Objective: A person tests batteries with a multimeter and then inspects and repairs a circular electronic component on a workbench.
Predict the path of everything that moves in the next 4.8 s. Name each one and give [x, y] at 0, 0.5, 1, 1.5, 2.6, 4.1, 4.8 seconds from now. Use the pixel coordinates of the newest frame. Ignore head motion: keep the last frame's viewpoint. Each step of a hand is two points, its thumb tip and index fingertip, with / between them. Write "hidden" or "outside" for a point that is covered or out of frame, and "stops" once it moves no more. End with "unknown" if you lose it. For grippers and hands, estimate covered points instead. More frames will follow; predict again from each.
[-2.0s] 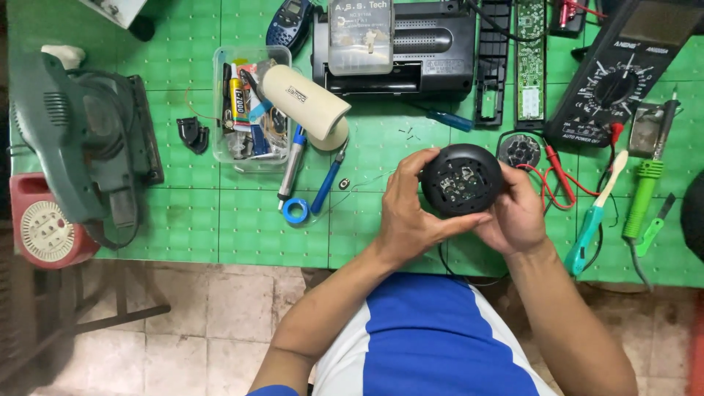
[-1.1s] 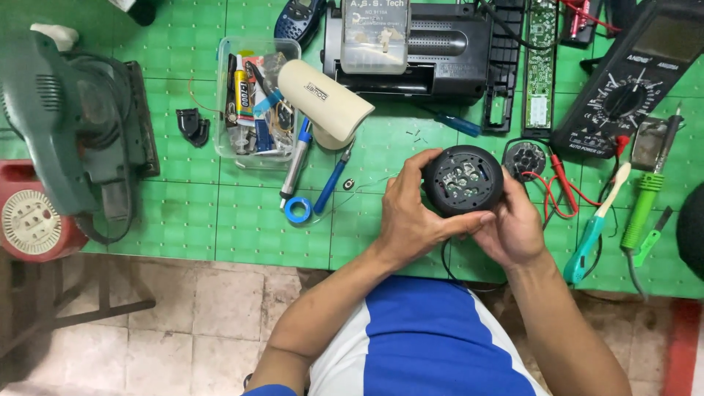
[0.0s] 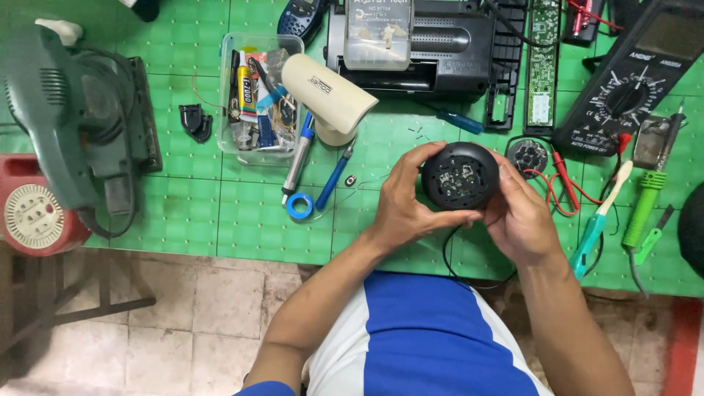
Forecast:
round black speaker with exposed circuit board: [460, 176] [463, 163] [479, 127] [456, 115] [455, 124] [446, 120] [434, 110]
left hand: [477, 217]/[439, 146] [473, 206]/[455, 128] [486, 165]/[474, 79] [464, 155]/[442, 70] [460, 163]/[441, 82] [451, 152]/[437, 78] [448, 151]/[424, 71]
right hand: [504, 169]/[477, 149] [500, 167]/[479, 137] [517, 135]/[498, 105] [474, 132]/[472, 90] [464, 147]/[490, 95] [493, 213]/[499, 206] [529, 196]/[528, 193]

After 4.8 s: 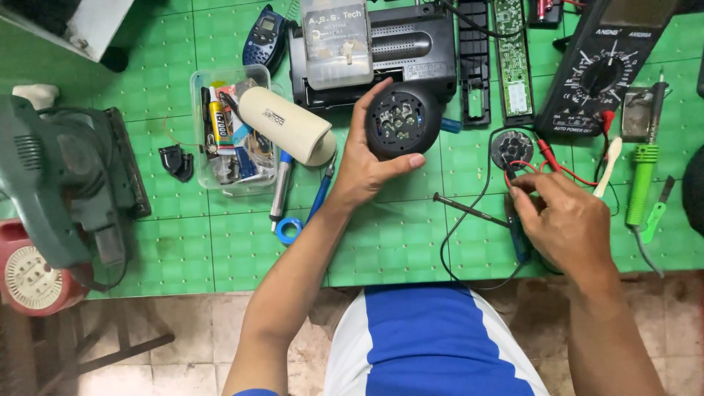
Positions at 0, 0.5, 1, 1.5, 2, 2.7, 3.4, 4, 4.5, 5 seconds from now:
round black speaker with exposed circuit board: [403, 120] [404, 122] [415, 133] stops
thin metal precision screwdriver: [472, 211] [465, 205] [537, 149] [480, 124] [472, 125] [468, 126] [474, 123] [468, 123] [460, 134] [475, 134]
left hand: [422, 160]/[387, 82] [426, 162]/[386, 83] [432, 174]/[407, 92] [434, 179]/[412, 94] [433, 179]/[413, 93] [434, 179]/[413, 93] [431, 181]/[412, 94] stops
right hand: [519, 189]/[517, 186] [474, 208]/[478, 204] [524, 146]/[539, 140] [459, 125]/[462, 121] [456, 123]/[467, 118] [451, 125]/[465, 121] [459, 124]/[472, 118] [453, 123]/[467, 119] [445, 131]/[465, 126] [458, 131]/[477, 124]

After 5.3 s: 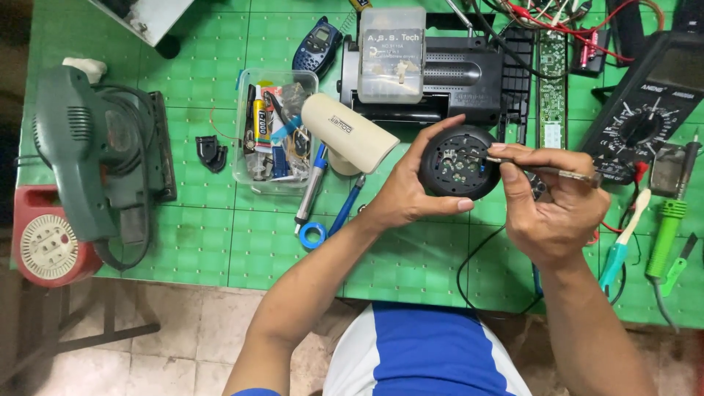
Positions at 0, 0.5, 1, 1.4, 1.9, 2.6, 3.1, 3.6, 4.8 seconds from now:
round black speaker with exposed circuit board: [460, 163] [457, 159] [455, 155] [455, 154] [455, 155] [455, 155] [454, 153] [454, 153] [441, 141]
thin metal precision screwdriver: [541, 168] [532, 167] [536, 165] [530, 163] [526, 166] [525, 169] [527, 165] [529, 165] [553, 182]
left hand: [471, 204]/[462, 119] [469, 200]/[459, 117] [471, 195]/[448, 114] [472, 194]/[448, 113] [471, 198]/[450, 115] [471, 196]/[450, 116] [470, 193]/[445, 111] [471, 194]/[446, 111] [460, 180]/[427, 102]
right hand: [506, 160]/[526, 159] [500, 159]/[519, 158] [506, 155]/[525, 156] [500, 155]/[515, 155] [502, 157]/[517, 158] [499, 158]/[515, 157] [506, 157]/[522, 154] [504, 157]/[520, 154] [533, 180]/[540, 175]

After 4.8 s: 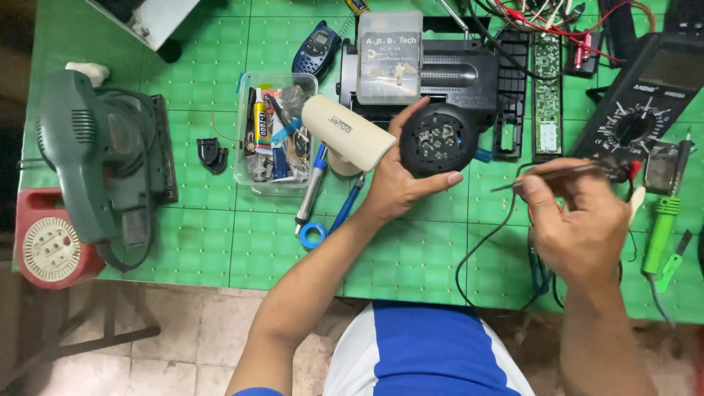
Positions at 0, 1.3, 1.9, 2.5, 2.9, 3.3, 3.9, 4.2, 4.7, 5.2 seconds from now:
round black speaker with exposed circuit board: [438, 140] [444, 144] [442, 145] [442, 147] [445, 149] [449, 153] [452, 157] [454, 157] stops
thin metal precision screwdriver: [547, 177] [468, 215] stops
small round black perforated cover: hidden [536, 184] [540, 187] [451, 217] [444, 217] stops
left hand: [457, 178]/[424, 102] [462, 180]/[429, 105] [461, 181]/[427, 105] [466, 191]/[431, 108] [461, 188]/[436, 110] [465, 190]/[443, 114] [460, 192]/[443, 116] [464, 190]/[445, 116] [472, 193]/[445, 116] [466, 194]/[451, 120]
right hand: [529, 176]/[535, 172] [535, 195]/[556, 159] [541, 188]/[555, 179] [460, 216]/[456, 194] [497, 172]/[493, 155] [485, 167]/[462, 147] [454, 165]/[453, 159] [466, 158]/[464, 155] [502, 161]/[497, 155] [470, 173]/[467, 170]

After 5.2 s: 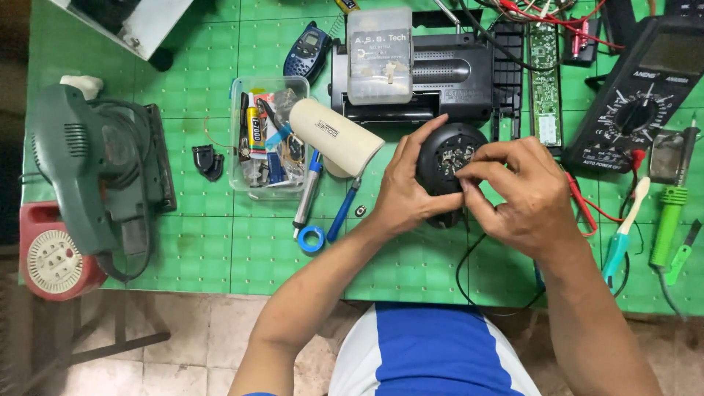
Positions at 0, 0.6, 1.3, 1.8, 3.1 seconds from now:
right hand: [466, 173]/[462, 171] [457, 160]/[461, 160] [465, 163]/[470, 159] [457, 160]/[463, 167] [523, 165]/[534, 131]

